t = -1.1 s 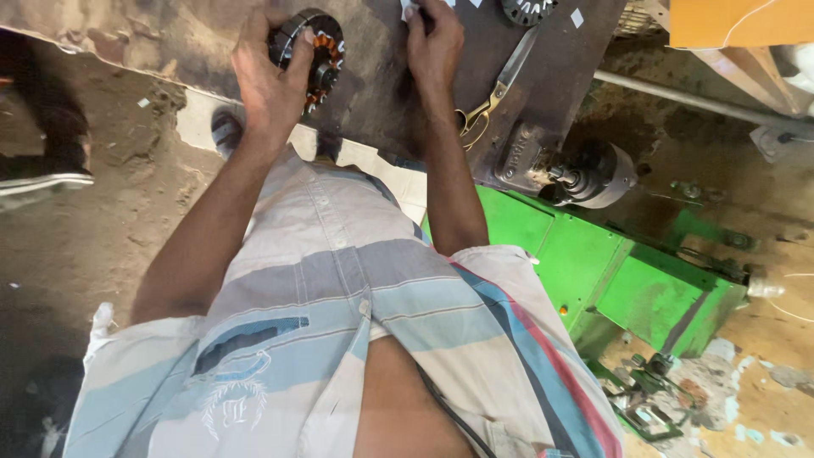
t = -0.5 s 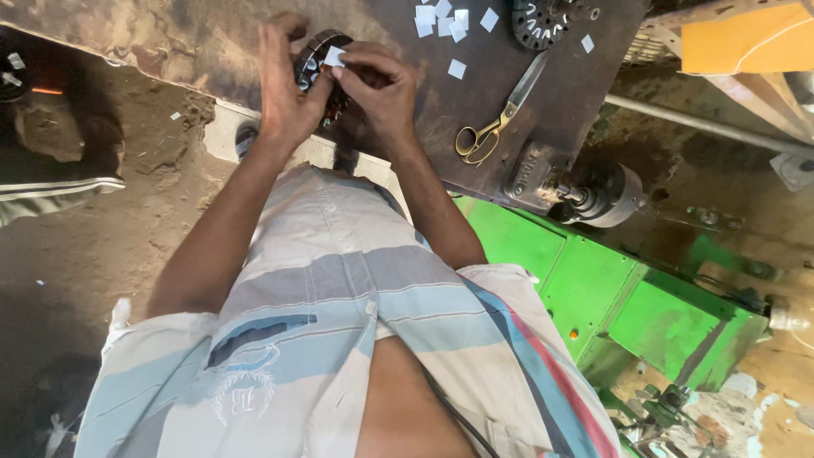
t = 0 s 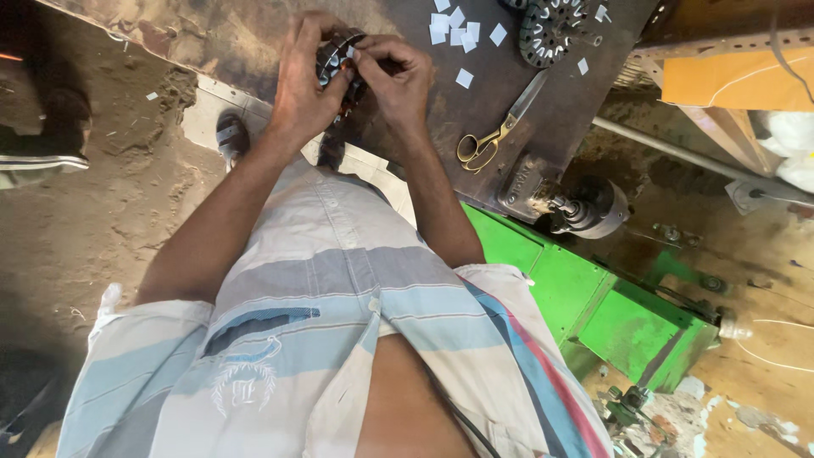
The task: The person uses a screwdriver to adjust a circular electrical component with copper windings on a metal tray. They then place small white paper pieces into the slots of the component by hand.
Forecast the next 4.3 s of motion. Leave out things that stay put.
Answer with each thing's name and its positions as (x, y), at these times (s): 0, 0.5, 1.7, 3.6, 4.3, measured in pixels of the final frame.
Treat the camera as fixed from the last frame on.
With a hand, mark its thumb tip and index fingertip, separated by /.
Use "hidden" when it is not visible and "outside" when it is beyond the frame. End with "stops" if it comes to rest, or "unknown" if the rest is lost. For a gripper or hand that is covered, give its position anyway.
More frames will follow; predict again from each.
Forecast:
small white paper piece: (351, 52) (371, 53) hidden hidden hidden
small white paper piece: (438, 36) (438, 36) hidden (427, 48) (353, 45)
left hand: (343, 70)/(340, 38) (356, 76)/(354, 55) (349, 78)/(340, 50) (337, 55)/(311, 33) (330, 68)/(336, 43)
right hand: (359, 55)/(360, 56) (372, 67)/(375, 61) (360, 57)/(363, 63) (424, 39)/(426, 37) (347, 59)/(351, 52)

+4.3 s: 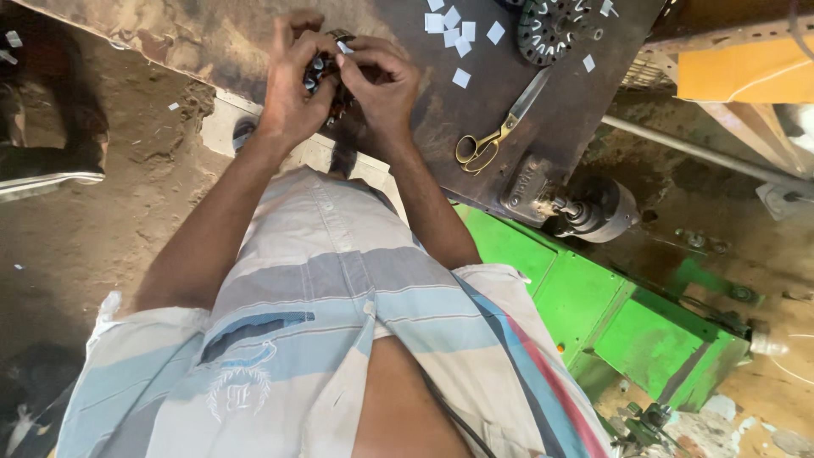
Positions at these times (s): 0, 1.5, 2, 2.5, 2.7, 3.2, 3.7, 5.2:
round stator with copper windings: (328, 74) (334, 72) (343, 82) (335, 83) (335, 85) (335, 93) (339, 87) (335, 75)
small white paper piece: (435, 4) hidden hidden hidden (415, 44) (363, 100) (371, 80) hidden
left hand: (326, 72)/(330, 46) (337, 84)/(325, 44) (344, 64)/(332, 54) (339, 68)/(325, 43) (342, 77)/(329, 38) (340, 95)/(322, 59) (344, 93)/(323, 61) (342, 90)/(326, 48)

